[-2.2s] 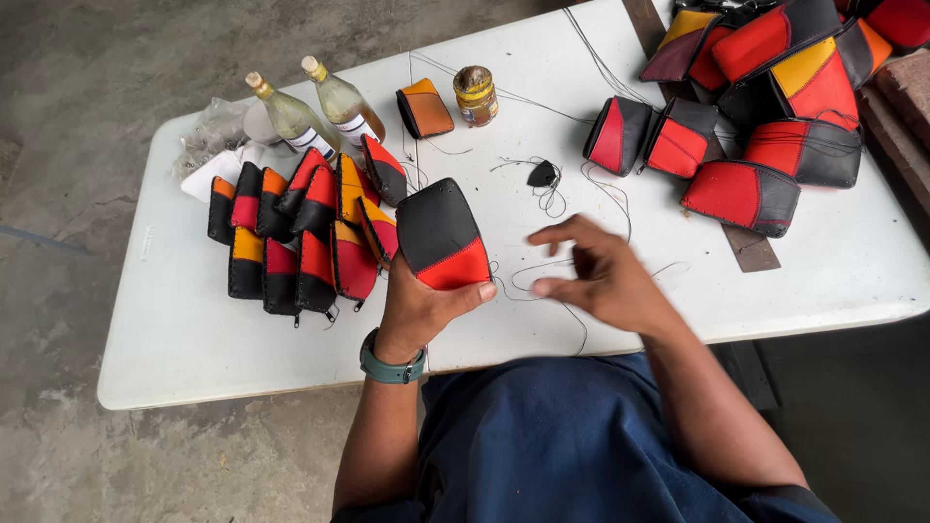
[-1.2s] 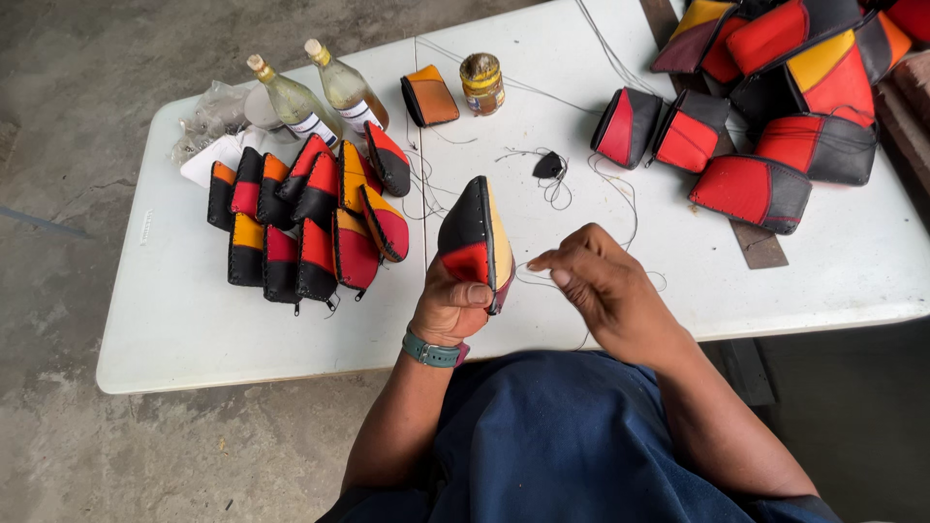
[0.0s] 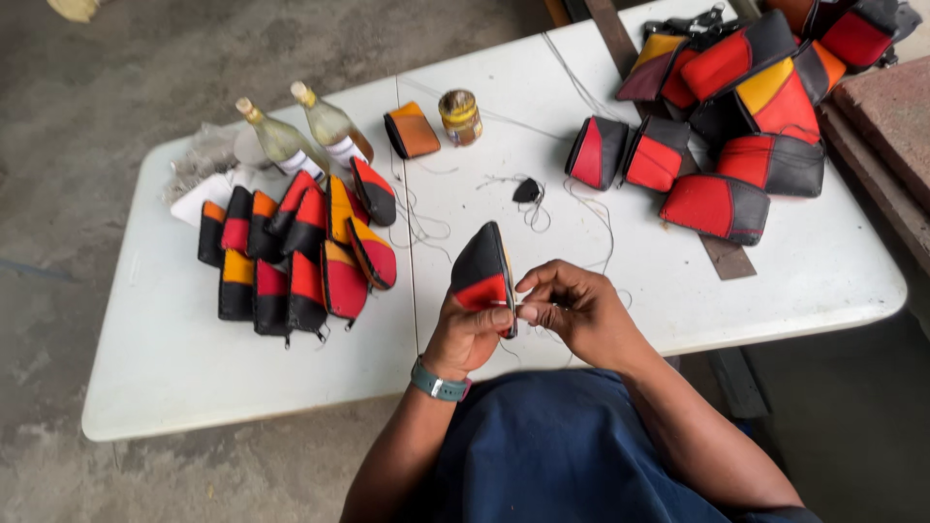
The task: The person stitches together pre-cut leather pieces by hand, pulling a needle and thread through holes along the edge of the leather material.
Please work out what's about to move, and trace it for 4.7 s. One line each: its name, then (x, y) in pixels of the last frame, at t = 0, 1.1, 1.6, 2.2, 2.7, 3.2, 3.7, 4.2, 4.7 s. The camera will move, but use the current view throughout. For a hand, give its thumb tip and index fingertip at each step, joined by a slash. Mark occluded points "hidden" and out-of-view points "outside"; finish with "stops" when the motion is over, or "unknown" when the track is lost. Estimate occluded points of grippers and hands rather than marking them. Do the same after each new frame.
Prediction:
black, red and tan leather pouch: (485, 276) (458, 263) (477, 277) (484, 279) (484, 278) (489, 272) (456, 263) (400, 255) (401, 251)
sewing needle with black thread: (519, 307) (489, 291) (506, 296) (516, 307) (524, 307) (504, 309) (555, 274) (731, 220) (567, 262)
left hand: (504, 315)/(502, 290) (484, 298)/(474, 243) (497, 315)/(489, 281) (504, 323)/(498, 277) (519, 330)/(516, 286) (522, 327)/(516, 284) (493, 303)/(480, 284) (440, 291)/(420, 260) (446, 286)/(425, 267)
right hand: (519, 311)/(514, 289) (546, 350)/(538, 272) (519, 302)/(518, 295) (525, 312)/(519, 301) (509, 315)/(502, 311) (509, 319)/(507, 319) (555, 289)/(550, 267) (725, 222)/(733, 207) (571, 257)/(587, 262)

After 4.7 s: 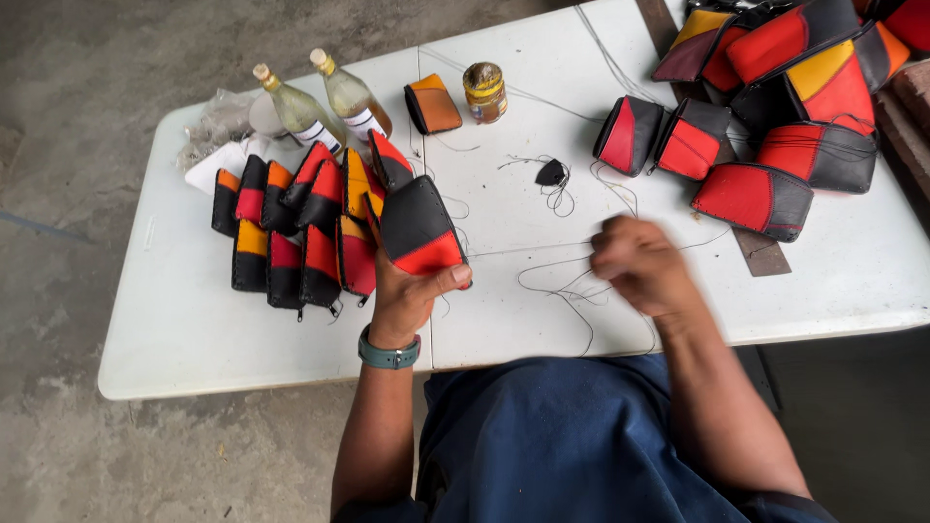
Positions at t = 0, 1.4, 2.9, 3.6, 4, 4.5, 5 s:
black, red and tan leather pouch: (423, 230) (465, 241) (474, 250) (492, 260) (490, 270) (493, 272) (492, 265)
sewing needle with black thread: (596, 250) (514, 277) (525, 298) (569, 267) (524, 287) (523, 289) (512, 283)
left hand: (467, 269)/(447, 247) (490, 262)/(476, 238) (512, 278)/(498, 261) (499, 285)/(500, 240) (492, 296)/(499, 254) (501, 297)/(505, 252) (498, 285)/(498, 249)
right hand: (601, 245)/(617, 251) (534, 293)/(510, 282) (541, 305)/(522, 306) (575, 281)/(564, 260) (541, 300)/(528, 282) (547, 302)/(528, 286) (547, 314)/(540, 272)

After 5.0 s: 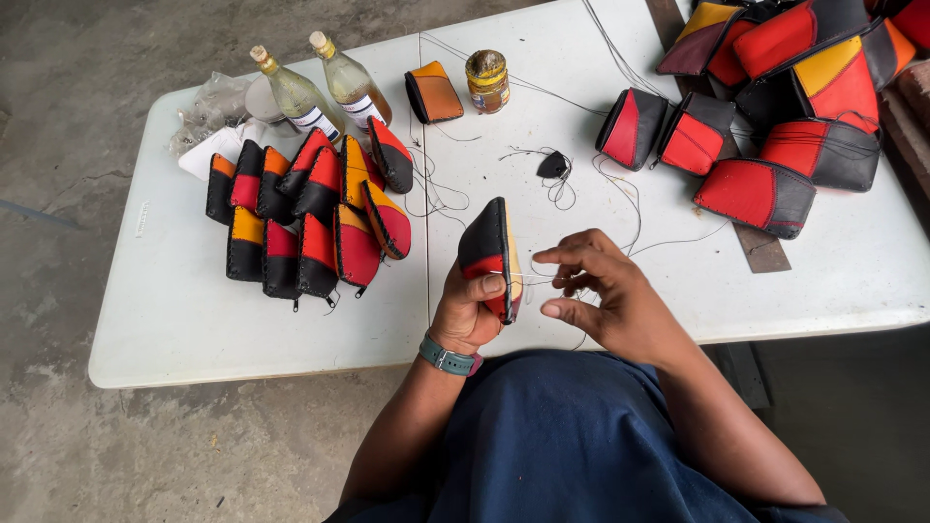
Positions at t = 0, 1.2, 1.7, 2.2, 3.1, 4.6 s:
black, red and tan leather pouch: (491, 259) (507, 265) (520, 232) (421, 242) (457, 251) (465, 259)
sewing needle with black thread: (511, 278) (540, 276) (534, 281) (817, 198) (579, 247) (503, 281)
left hand: (497, 280)/(498, 243) (532, 306)/(525, 254) (548, 277)/(532, 236) (456, 264)/(439, 222) (457, 268)/(466, 234) (478, 271)/(473, 239)
right hand: (547, 308)/(540, 267) (550, 311)/(531, 293) (555, 278)/(543, 281) (760, 176)/(766, 172) (569, 262)/(571, 234) (508, 280)/(507, 284)

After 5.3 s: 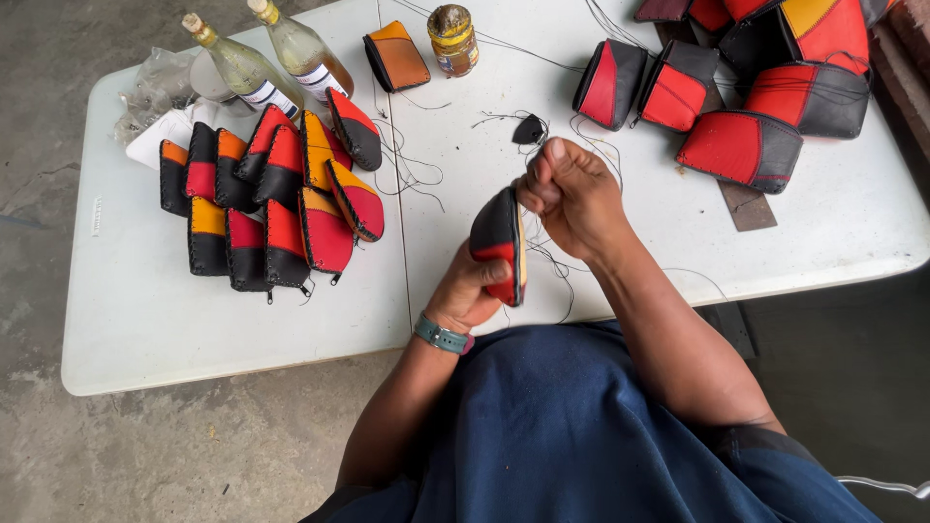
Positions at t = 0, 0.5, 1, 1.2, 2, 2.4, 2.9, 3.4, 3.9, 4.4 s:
black, red and tan leather pouch: (500, 244) (506, 239) (486, 230) (471, 227) (482, 239) (494, 250) (492, 238) (469, 237) (423, 222) (439, 226)
sewing needle with black thread: (545, 141) (538, 135) (568, 132) (574, 164) (512, 244) (519, 261) (514, 243) (580, 266) (702, 168) (505, 225)
left hand: (507, 268)/(514, 236) (534, 252)/(502, 211) (498, 245)/(485, 196) (485, 247)/(471, 193) (498, 261)/(483, 201) (506, 272)/(498, 211) (523, 265)/(495, 208) (503, 253)/(469, 207) (456, 236)/(416, 191) (474, 245)/(435, 195)
right hand: (558, 144)/(550, 180) (546, 133)/(534, 171) (578, 135)/(561, 178) (569, 166)/(560, 179) (549, 261)/(519, 242) (534, 262)/(530, 255) (533, 271)/(513, 253) (600, 265)/(590, 268) (686, 175)/(706, 154) (514, 229)/(510, 214)

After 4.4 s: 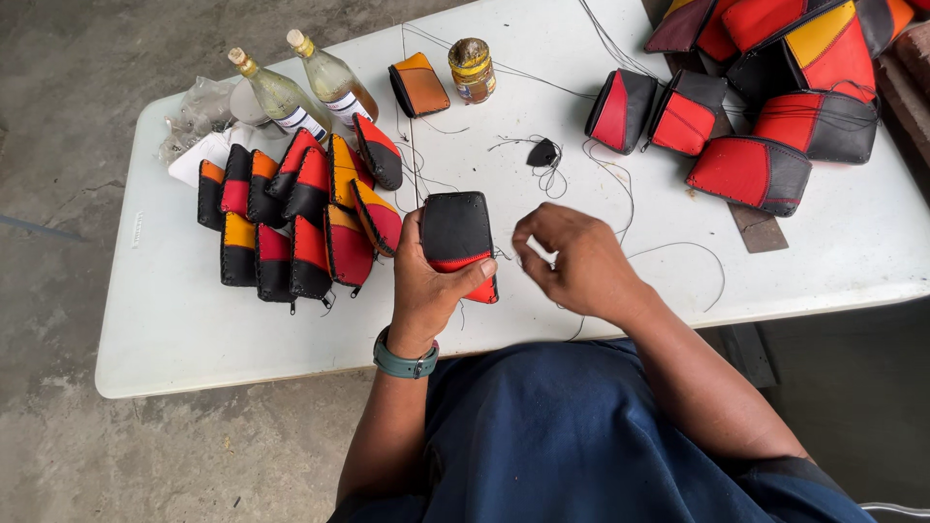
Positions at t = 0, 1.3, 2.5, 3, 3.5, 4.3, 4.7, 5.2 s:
black, red and tan leather pouch: (458, 243) (480, 268) (508, 276) (501, 261) (498, 269) (513, 275) (512, 273) (506, 281)
sewing needle with black thread: (520, 243) (509, 267) (554, 231) (571, 248) (537, 266) (538, 276) (545, 275) (536, 282)
left hand: (490, 261)/(454, 213) (487, 280)/(489, 233) (521, 295)/(521, 238) (512, 268)/(505, 219) (506, 275)/(505, 225) (528, 285)/(511, 229) (533, 290)/(507, 211) (524, 294)/(505, 227)
right hand: (528, 246)/(525, 233) (512, 273)/(509, 266) (551, 260)/(543, 261) (577, 276)/(563, 271) (556, 273)/(538, 258) (542, 279)/(538, 275) (552, 276)/(549, 259) (546, 292)/(547, 254)

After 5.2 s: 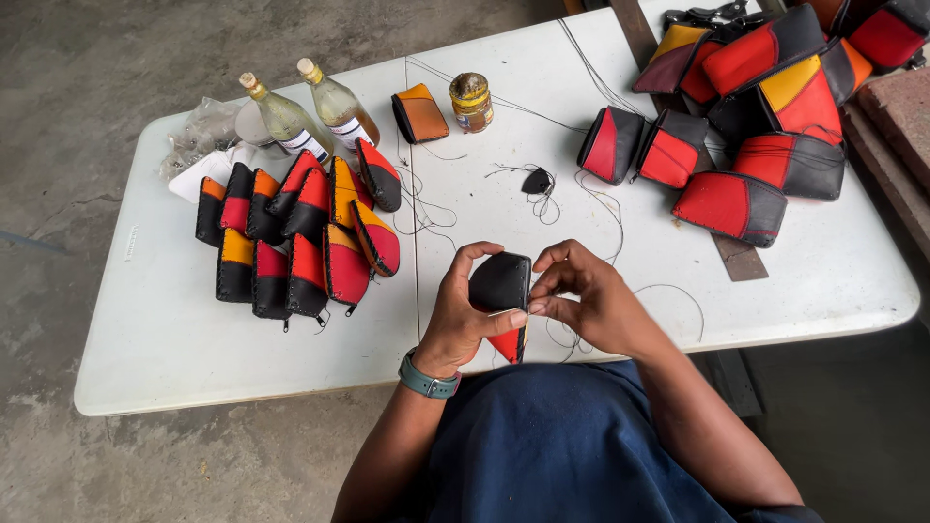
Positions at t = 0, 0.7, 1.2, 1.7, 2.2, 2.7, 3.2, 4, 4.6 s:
black, red and tan leather pouch: (501, 301) (495, 295) (467, 273) (466, 273) (463, 288) (469, 299) (470, 296) (478, 303) (500, 320)
sewing needle with black thread: (530, 302) (504, 286) (577, 274) (551, 269) (699, 151) (660, 168) (646, 218) (508, 290) (524, 312)
left hand: (519, 313)/(501, 249) (524, 311)/(499, 242) (494, 284)/(464, 231) (491, 285)/(458, 222) (483, 297)/(464, 237) (484, 297)/(467, 251) (464, 286)/(461, 242) (489, 301)/(473, 243) (505, 324)/(500, 260)
right hand: (540, 312)/(541, 275) (517, 315)/(499, 308) (596, 306)/(597, 278) (559, 283)/(564, 265) (662, 170)/(664, 172) (675, 172)/(659, 171) (645, 229)/(644, 214) (527, 301)/(515, 286) (524, 317)/(521, 310)

